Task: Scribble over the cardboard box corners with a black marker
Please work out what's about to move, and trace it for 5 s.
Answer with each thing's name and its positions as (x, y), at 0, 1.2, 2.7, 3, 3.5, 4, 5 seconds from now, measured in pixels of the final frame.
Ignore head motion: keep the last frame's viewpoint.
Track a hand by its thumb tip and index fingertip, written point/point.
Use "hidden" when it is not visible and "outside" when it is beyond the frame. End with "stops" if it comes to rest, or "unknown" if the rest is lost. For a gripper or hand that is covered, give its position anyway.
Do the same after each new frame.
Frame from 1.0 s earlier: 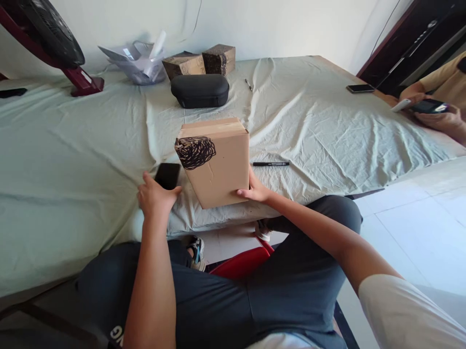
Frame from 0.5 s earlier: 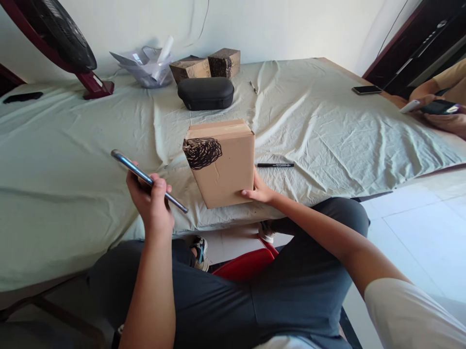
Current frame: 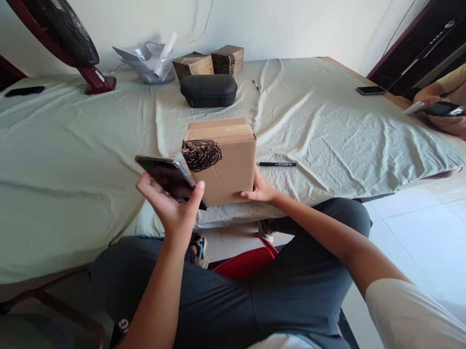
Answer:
cardboard box with scribbled corner: (221, 162) (221, 162) (237, 160) (234, 151) (227, 178) (232, 165) (245, 160)
left hand: (202, 183)/(159, 171) (201, 184)/(164, 168) (208, 189)/(209, 161) (204, 191)/(202, 161) unknown
right hand: (240, 199)/(244, 152) (240, 199)/(243, 151) (267, 156)/(246, 168) (260, 160)/(256, 178) (263, 186)/(248, 160) (258, 185)/(245, 159) unknown

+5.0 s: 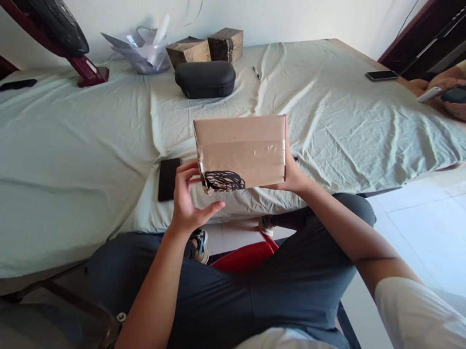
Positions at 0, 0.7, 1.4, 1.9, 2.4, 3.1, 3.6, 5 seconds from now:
cardboard box with scribbled corner: (241, 153) (225, 170) (222, 160) (224, 160) (228, 159) (236, 161) (232, 163) (235, 183)
black marker: (295, 158) (295, 158) hidden hidden (305, 162) (315, 92) (321, 147) (284, 180)
left hand: (221, 199)/(203, 173) (209, 192)/(199, 171) (222, 190)/(190, 165) (223, 193)/(189, 164) (226, 200)/(192, 166) (231, 199)/(196, 165) (231, 201)/(196, 165) (225, 200)/(203, 165)

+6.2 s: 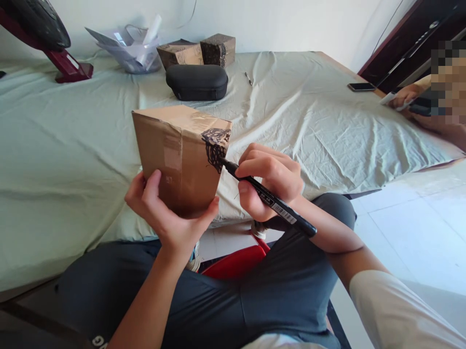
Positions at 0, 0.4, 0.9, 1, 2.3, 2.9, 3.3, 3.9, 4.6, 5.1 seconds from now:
cardboard box with scribbled corner: (183, 160) (185, 162) (205, 174) (206, 175) (213, 176) (197, 155) (201, 153) (207, 155) (207, 154) (214, 162)
black marker: (271, 199) (274, 192) (273, 172) (271, 169) (274, 160) (271, 163) (267, 162) (256, 157) (264, 165) (266, 166)
left hand: (222, 201)/(161, 170) (222, 203)/(161, 167) (196, 198)/(162, 167) (197, 199)/(163, 167) (195, 198)/(172, 168) (197, 192)/(154, 157) (204, 199)/(165, 157) (210, 201)/(171, 156) (209, 200)/(171, 157) (195, 196)/(177, 158)
right hand: (242, 182)/(236, 187) (248, 174)/(242, 180) (239, 160)/(241, 158) (237, 157)/(240, 155) (251, 141)/(249, 141) (267, 160)/(266, 152) (269, 166)/(267, 163) (250, 155)/(252, 156) (247, 159)/(252, 158) (258, 187)/(236, 149)

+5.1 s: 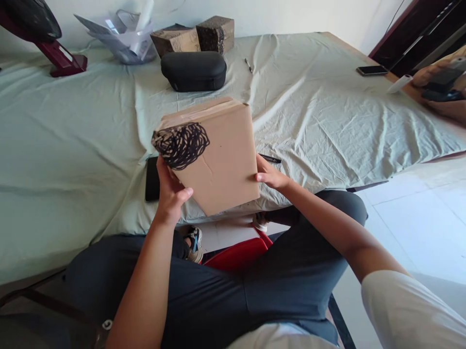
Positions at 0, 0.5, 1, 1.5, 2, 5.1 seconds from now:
cardboard box with scribbled corner: (211, 155) (216, 156) (215, 158) (224, 155) (216, 155) (223, 150)
black smartphone: (152, 179) (158, 168) (153, 168) (145, 171) (127, 176) (140, 176)
left hand: (193, 190)/(174, 151) (185, 173)/(176, 170) (172, 171)/(137, 165) unknown
right hand: (257, 180)/(235, 141) (240, 186)/(240, 143) (242, 186)/(238, 145) (244, 182)/(239, 150) (237, 187)/(240, 146) (267, 154)/(238, 138)

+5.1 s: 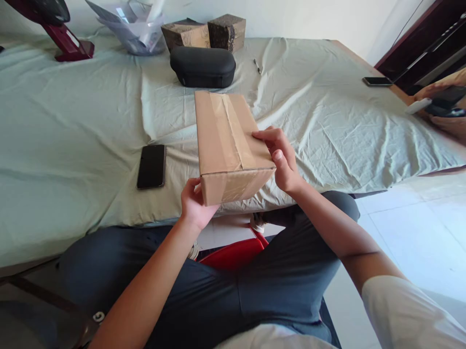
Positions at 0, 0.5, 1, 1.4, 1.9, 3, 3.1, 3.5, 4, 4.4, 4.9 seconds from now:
cardboard box with scribbled corner: (230, 147) (227, 122) (227, 161) (228, 162) (228, 157) (204, 162) (203, 161) (210, 165) (225, 179) (225, 176) (224, 175)
black marker: hidden hidden hidden hidden hidden (271, 154) (274, 150) (278, 113) (279, 149) (273, 155) (271, 155)
left hand: (198, 173)/(210, 179) (217, 180)/(191, 159) (208, 194)/(191, 151) (202, 183)/(195, 148) (207, 204)/(188, 145) (189, 171)/(163, 140) (189, 172)/(162, 140) (195, 174)/(174, 145) (207, 183)/(189, 155) (211, 187)/(187, 158) (211, 186)/(185, 156)
right hand: (276, 154)/(247, 136) (255, 167)/(241, 134) (246, 188)/(240, 132) (244, 195)/(243, 130) (255, 174)/(235, 153) (263, 159)/(268, 147) (275, 157)/(269, 139) (275, 104)/(264, 97) (244, 136)/(235, 138) (231, 142)/(234, 143) (228, 144)/(233, 146)

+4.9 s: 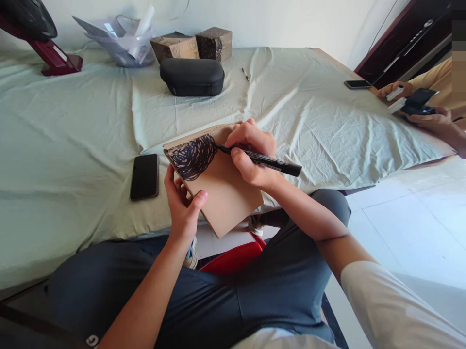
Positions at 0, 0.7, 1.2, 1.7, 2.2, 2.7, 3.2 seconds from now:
cardboard box with scribbled corner: (217, 180) (204, 170) (181, 148) (180, 148) (181, 152) (184, 149) (186, 152)
black marker: (261, 159) (284, 136) (263, 156) (254, 158) (258, 160) (268, 161) (268, 160)
left hand: (204, 193)/(177, 164) (191, 187)/(166, 161) (196, 185)/(139, 150) (197, 188)/(137, 150) (184, 183)/(149, 156) (200, 193)/(146, 150) (199, 191)/(146, 151)
right hand: (218, 151)/(223, 152) (258, 119)/(260, 128) (263, 161)/(261, 155) (252, 160)/(248, 154) (241, 154)/(241, 155) (236, 160)/(241, 163) (241, 159)/(238, 160)

